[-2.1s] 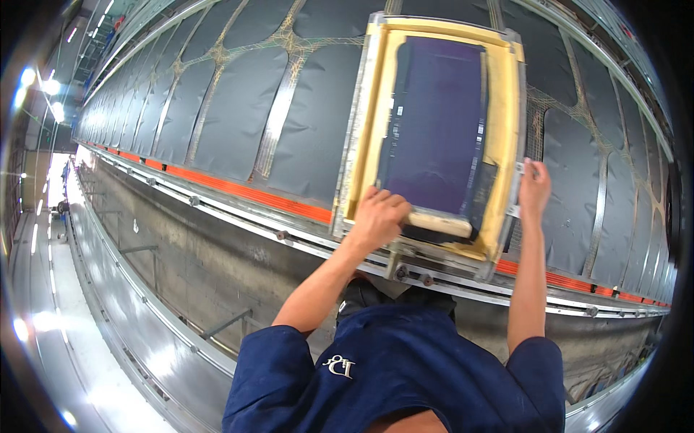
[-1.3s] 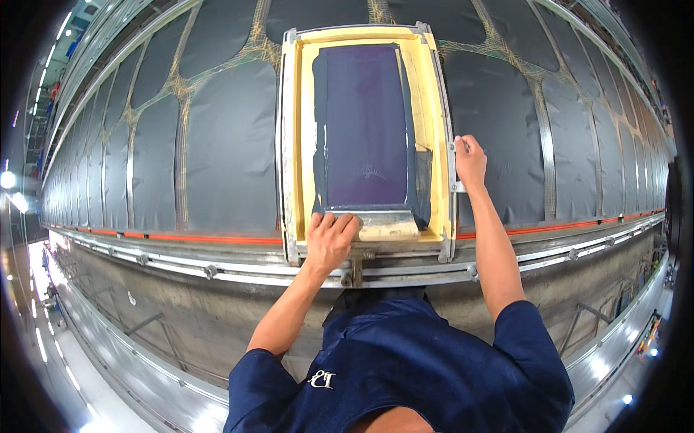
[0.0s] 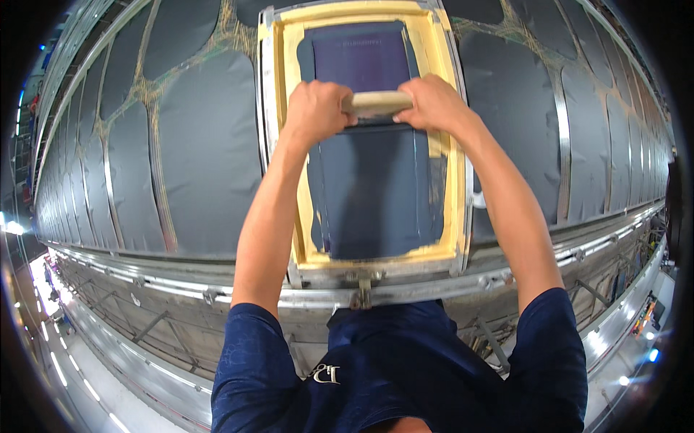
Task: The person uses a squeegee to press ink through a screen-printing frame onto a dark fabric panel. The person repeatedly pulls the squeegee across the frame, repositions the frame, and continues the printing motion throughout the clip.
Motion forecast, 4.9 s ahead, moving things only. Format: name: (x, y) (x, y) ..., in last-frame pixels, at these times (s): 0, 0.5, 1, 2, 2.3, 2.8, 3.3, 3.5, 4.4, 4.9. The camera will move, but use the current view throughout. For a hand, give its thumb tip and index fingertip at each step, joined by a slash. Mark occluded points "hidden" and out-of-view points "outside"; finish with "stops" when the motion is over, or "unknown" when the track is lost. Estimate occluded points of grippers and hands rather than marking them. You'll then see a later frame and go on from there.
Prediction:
yellow-bordered screen-printing frame: (365, 141) (365, 141) (365, 141) (371, 128) (375, 125) (236, 142) (244, 145) (236, 150) stops
wooden-handled squeegee: (377, 105) (384, 177) (361, 4) (392, 225) (389, 236) (222, 241) (222, 231) (210, 145) (211, 90) (227, 231)
left hand: (351, 120)/(345, 104) (356, 187)/(351, 177) (341, 20)/(334, 3) (358, 229)/(358, 227) (350, 238)/(352, 236) (202, 248)/(203, 240) (203, 229)/(204, 225) (188, 151)/(192, 143) (198, 110)/(196, 93) (214, 237)/(206, 232)
right hand: (400, 121)/(407, 108) (406, 183)/(414, 174) (385, 18)/(388, 7) (480, 131)/(491, 130) (485, 129)/(489, 138) (300, 138)/(311, 143) (305, 149)/(316, 149) (271, 124)/(287, 114) (227, 99)/(233, 87) (246, 234)/(246, 229)

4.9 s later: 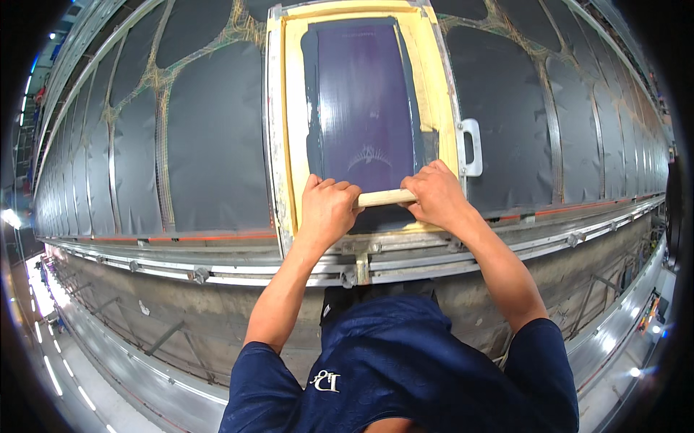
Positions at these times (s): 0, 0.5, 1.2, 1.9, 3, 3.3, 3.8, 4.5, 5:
yellow-bordered screen-printing frame: (364, 121) (364, 121) (364, 121) (365, 121) (245, 134) (241, 139) stops
wooden-handled squeegee: (383, 198) (357, 10) (373, 83) (387, 208) (223, 231) (213, 152) (217, 39) (220, 159) (215, 123)
left hand: (359, 206)/(354, 199) (338, 24)/(332, 11) (351, 96)/(346, 80) (353, 218)/(355, 209) (204, 233)/(206, 224) (192, 163)/(194, 149) (202, 58)/(202, 46) (206, 172)/(203, 162) (199, 131)/(196, 123)
right hand: (406, 202)/(410, 194) (380, 21)/(382, 13) (394, 93)/(398, 82) (468, 114)/(471, 124) (302, 123)/(313, 127) (284, 116)/(297, 114) (231, 43)/(239, 32) (236, 167)/(240, 155) (229, 117)/(235, 107)

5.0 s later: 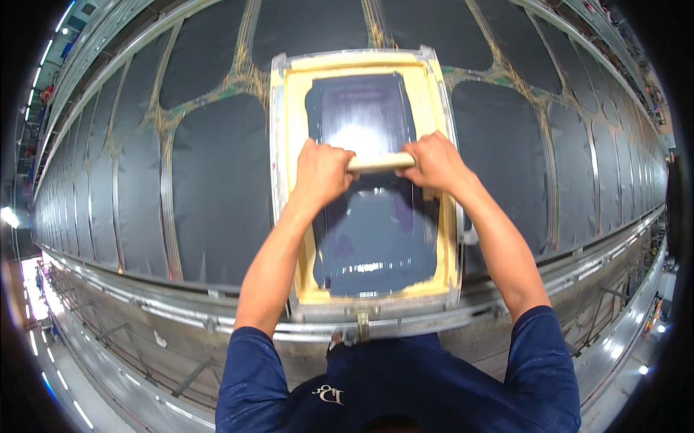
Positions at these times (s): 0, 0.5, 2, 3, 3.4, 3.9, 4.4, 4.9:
yellow-bordered screen-printing frame: (365, 179) (365, 179) (330, 172) (248, 187) stops
wooden-handled squeegee: (380, 163) (364, 59) (341, 275) (225, 243) (220, 98) (223, 94) (230, 256) (218, 119)
left hand: (352, 169)/(348, 157) (345, 73)/(340, 57) (309, 285)/(313, 273) (205, 251)/(207, 234) (204, 116)/(201, 106) (210, 115)/(210, 97) (218, 261)/(212, 255) (206, 135)/(201, 123)
right hand: (400, 161)/(408, 151) (387, 72)/(390, 61) (440, 172)/(444, 174) (310, 196)/(321, 198) (228, 102)/(238, 78) (240, 103)/(245, 89) (248, 258)/(250, 250) (238, 128)/(244, 114)

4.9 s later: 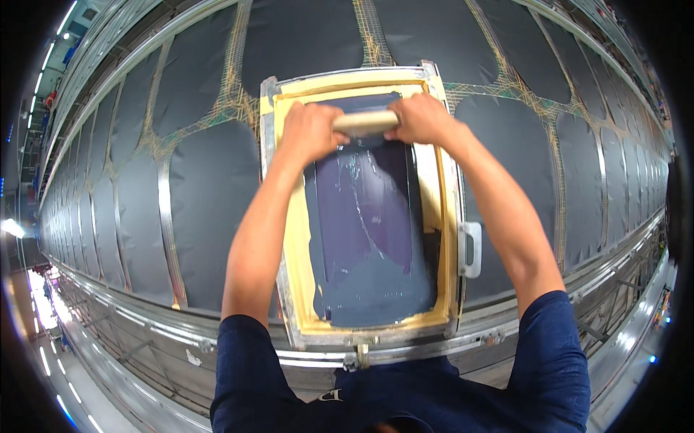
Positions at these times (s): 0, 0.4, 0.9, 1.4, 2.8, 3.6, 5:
yellow-bordered screen-printing frame: (363, 204) (363, 204) (363, 204) (367, 202) (245, 212) stops
wooden-handled squeegee: (363, 123) (360, 76) (377, 204) (383, 296) (228, 270) (218, 110) (221, 104)
left hand: (346, 140)/(339, 124) (344, 95)/(339, 77) (356, 220)/(349, 208) (354, 304)/(358, 293) (210, 273)/(211, 262) (207, 129)/(207, 111) (207, 123)/(206, 106)
right hand: (390, 138)/(396, 123) (386, 89)/(386, 77) (401, 215)/(405, 201) (473, 202)/(479, 199) (314, 223)/(325, 220) (231, 119)/(241, 106) (234, 115)/(243, 99)

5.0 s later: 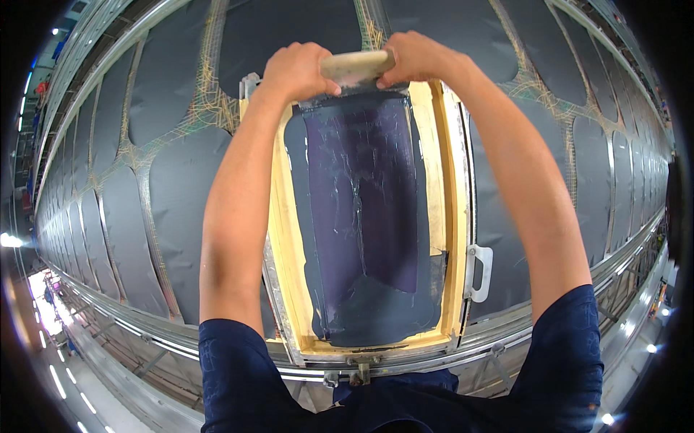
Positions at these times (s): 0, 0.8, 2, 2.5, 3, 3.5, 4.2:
yellow-bordered screen-printing frame: (363, 211) (363, 211) (229, 221) (234, 226) stops
wooden-handled squeegee: (357, 68) (384, 302) (236, 335) (220, 301) (183, 136) (196, 155) (220, 282)
left hand: (333, 90)/(325, 67) (362, 308)/(357, 305) (219, 339)/(218, 333) (201, 299)/(201, 295) (174, 152)/(170, 140) (186, 178)/(182, 157) (206, 287)/(199, 281)
right hand: (383, 87)/(388, 68) (401, 306)/(412, 294) (308, 238)/(316, 240) (309, 248)/(323, 247) (193, 148)/(202, 118) (213, 169)/(222, 152) (237, 288)/(242, 281)

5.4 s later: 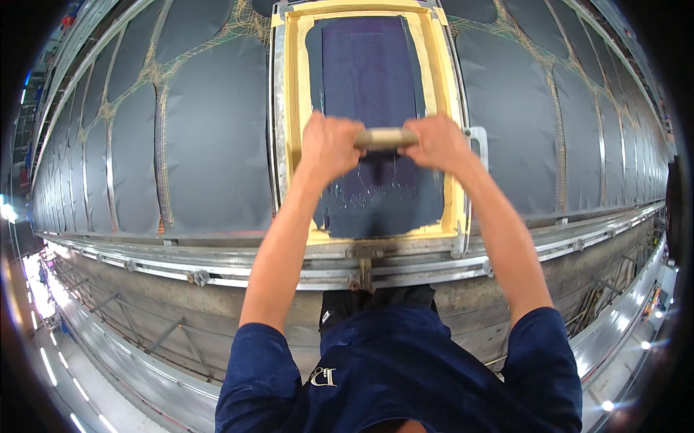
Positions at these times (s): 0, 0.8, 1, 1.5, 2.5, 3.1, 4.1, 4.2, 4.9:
yellow-bordered screen-printing frame: (369, 121) (369, 122) (301, 112) (240, 129) (245, 137) stops
wooden-handled squeegee: (384, 140) (376, 220) (301, 214) (225, 248) (221, 31) (220, 138) (227, 26) (225, 26) (227, 191)
left hand: (360, 149)/(355, 141) (338, 227)/(346, 213) (272, 224)/(277, 212) (203, 251)/(208, 242) (206, 50)/(207, 38) (206, 151)/(201, 142) (213, 44)/(214, 30) (212, 44)/(214, 30) (210, 195)/(204, 192)
right hand: (401, 151)/(413, 142) (475, 111)/(477, 120) (405, 113)/(409, 115) (304, 118)/(312, 125) (231, 37)/(238, 25) (236, 146)/(239, 134) (240, 32)/(244, 21) (239, 32)/(244, 21) (246, 196)/(247, 184)

